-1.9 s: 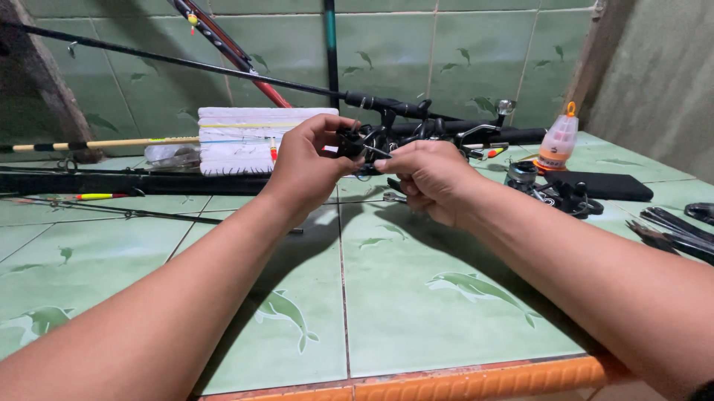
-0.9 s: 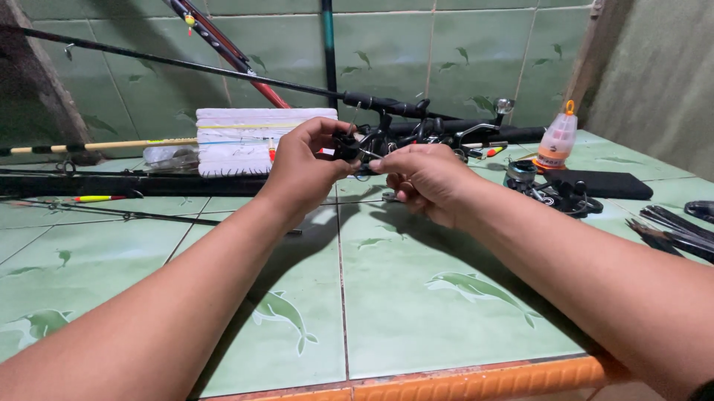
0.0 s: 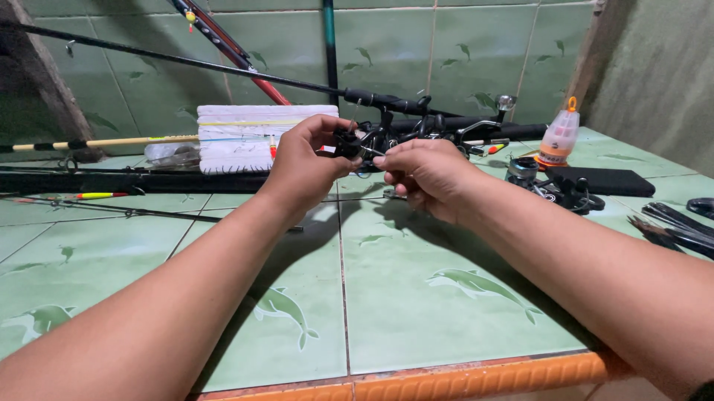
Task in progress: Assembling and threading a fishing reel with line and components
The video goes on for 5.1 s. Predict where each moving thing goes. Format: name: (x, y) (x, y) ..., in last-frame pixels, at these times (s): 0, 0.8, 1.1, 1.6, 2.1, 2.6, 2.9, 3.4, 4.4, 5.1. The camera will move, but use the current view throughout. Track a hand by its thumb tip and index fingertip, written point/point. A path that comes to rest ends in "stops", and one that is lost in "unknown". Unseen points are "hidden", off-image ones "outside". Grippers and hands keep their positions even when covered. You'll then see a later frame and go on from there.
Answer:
small black screwdriver: (398, 164) (398, 166) (400, 167) (400, 167) (402, 172) (405, 175) (406, 176) (397, 194) hidden hidden
left hand: (356, 161)/(356, 123) (358, 159)/(357, 122) (357, 159)/(355, 123) (358, 161)/(356, 124) (359, 161)/(357, 125) (358, 164)/(358, 125) (352, 160)/(354, 122) (348, 160)/(346, 124) (346, 160)/(341, 129) (346, 160)/(342, 130)
right hand: (381, 161)/(389, 157) (385, 151)/(381, 165) (383, 149)/(380, 165) (385, 151)/(383, 162) (387, 155)/(374, 144) (388, 156)/(372, 142) (388, 157)/(371, 143) (388, 186)/(372, 185) (391, 201)/(370, 207) (385, 210)/(381, 204)

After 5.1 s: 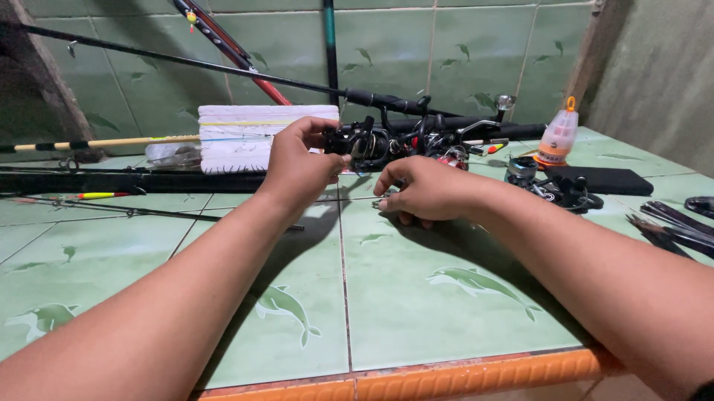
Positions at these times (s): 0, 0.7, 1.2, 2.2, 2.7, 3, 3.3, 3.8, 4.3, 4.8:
black fishing reel body: (337, 141) (339, 139) (351, 145) (358, 141) (363, 140) (362, 139) (364, 138) (359, 142) (351, 145) (344, 154)
left hand: (346, 157)/(341, 127) (348, 156)/(340, 128) (350, 156)/(350, 127) (358, 164)/(361, 121) (365, 162)/(363, 118) (362, 161)/(361, 119) (360, 159)/(367, 114) (362, 156)/(355, 130) (359, 158)/(342, 138) (339, 119)/(366, 130)
right hand: (385, 208)/(381, 201) (385, 166)/(372, 168) (384, 152)/(372, 147) (381, 154)/(373, 154) (381, 152)/(379, 167) (379, 153)/(378, 163) (375, 157)/(374, 163) (375, 165)/(375, 167) (380, 159)/(378, 166) (374, 159)/(371, 173)

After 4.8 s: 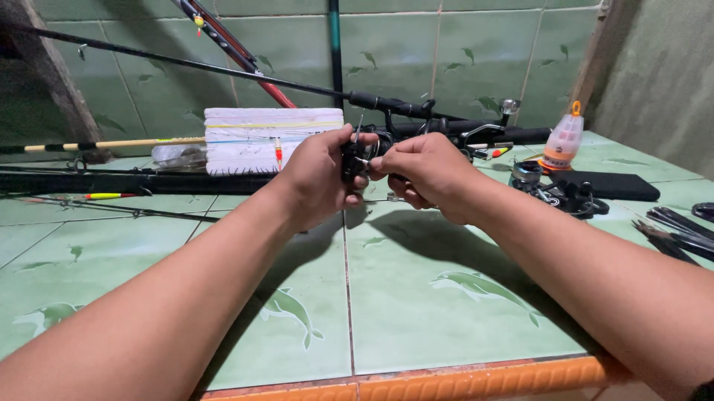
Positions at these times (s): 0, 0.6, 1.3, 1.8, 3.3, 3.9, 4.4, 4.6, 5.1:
left hand: (348, 126)/(374, 136) (357, 128)/(373, 141) (355, 129)/(371, 145) (360, 133)/(374, 146) (365, 133)/(374, 147) stops
right hand: (382, 165)/(379, 178) (382, 164)/(383, 182) (373, 182)/(380, 181) (376, 170)/(379, 181) (366, 174)/(371, 182) (372, 175)/(373, 175) (371, 183)/(376, 179) (370, 177)/(374, 183) (370, 189)/(378, 184)

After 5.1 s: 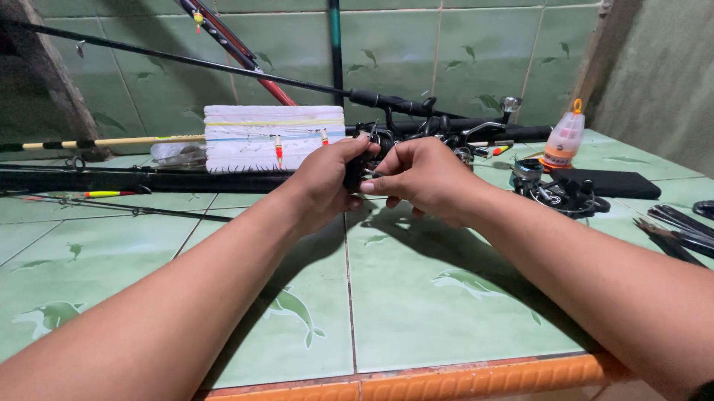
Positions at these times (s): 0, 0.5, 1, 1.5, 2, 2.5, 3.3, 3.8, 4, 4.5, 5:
black fishing reel body: (356, 168) (357, 169) (358, 168) (341, 160) (332, 159) (320, 157) (318, 153) (327, 153) (332, 152) (341, 153) (348, 153)
small black screwdriver: hidden hidden hidden hidden hidden (395, 185) (402, 135) (383, 175) (385, 177) stops
left hand: (367, 132)/(376, 146) (369, 131)/(378, 148) (365, 130)/(375, 148) (331, 128)/(350, 141) (315, 132)/(342, 139) (299, 133)/(326, 137) (297, 133)/(322, 136) (311, 125)/(338, 134) (317, 121)/(343, 134) (330, 108)/(352, 136) (349, 110)/(362, 137)
right hand: (370, 189)/(378, 184) (371, 183)/(376, 183) (377, 177)/(374, 175) (385, 189)/(380, 185) (381, 214)/(376, 211) (390, 181)/(377, 180) (406, 122)/(389, 120) (368, 167)/(360, 166) (367, 169)/(361, 168) (370, 170)/(364, 173) (369, 172)/(368, 188)

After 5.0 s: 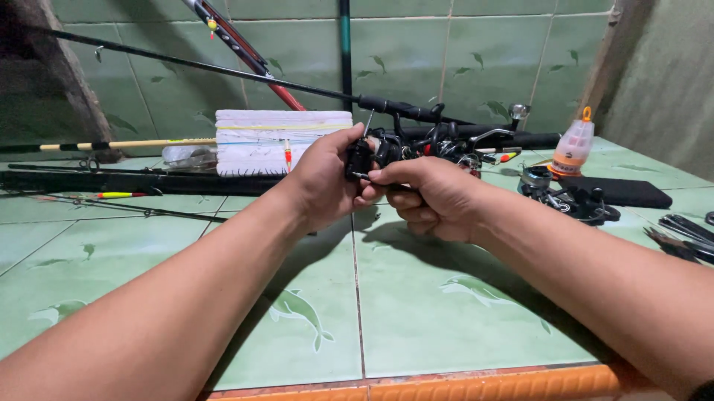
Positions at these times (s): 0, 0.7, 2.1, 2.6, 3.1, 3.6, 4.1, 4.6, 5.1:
right hand: (379, 178)/(378, 194) (378, 174)/(381, 186) (380, 183)/(384, 185) (378, 188)/(384, 190) (374, 183)/(384, 193) (381, 178)/(381, 196) (376, 192)/(385, 199) stops

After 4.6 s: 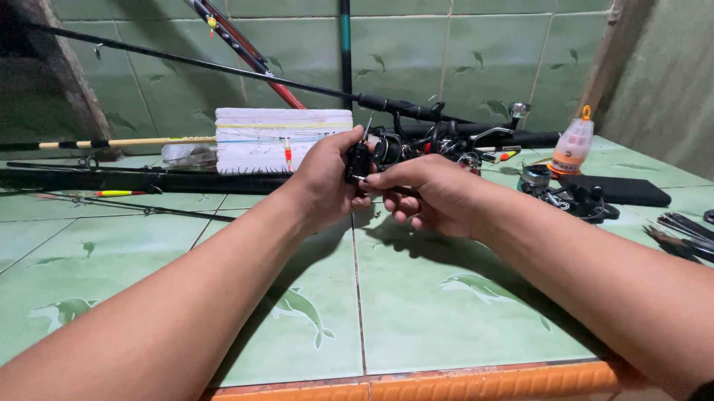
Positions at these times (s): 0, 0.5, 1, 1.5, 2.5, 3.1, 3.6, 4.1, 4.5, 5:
black fishing reel body: (357, 163) (358, 164) (354, 162) (350, 156) (374, 164) (370, 163) (336, 177) (327, 204) stops
small black screwdriver: (402, 189) (401, 191) (400, 191) (402, 187) (406, 168) (405, 173) (405, 199) (405, 202) hidden hidden
left hand: (359, 124)/(369, 144) (361, 126)/(369, 148) (354, 127)/(365, 146) (342, 118)/(358, 142) (375, 122)/(382, 165) (373, 121)/(382, 160) (340, 152)/(339, 156) (348, 168)/(347, 184) (329, 172)/(331, 180) (311, 156)/(311, 167)
right hand: (379, 182)/(383, 193) (378, 187)/(381, 187) (377, 181)/(373, 183) (377, 179)/(374, 173) (382, 172)/(386, 179) (387, 181)/(384, 183) (396, 215)/(392, 217) (413, 212)/(406, 208) (393, 220)/(390, 217) (388, 211)/(398, 217)

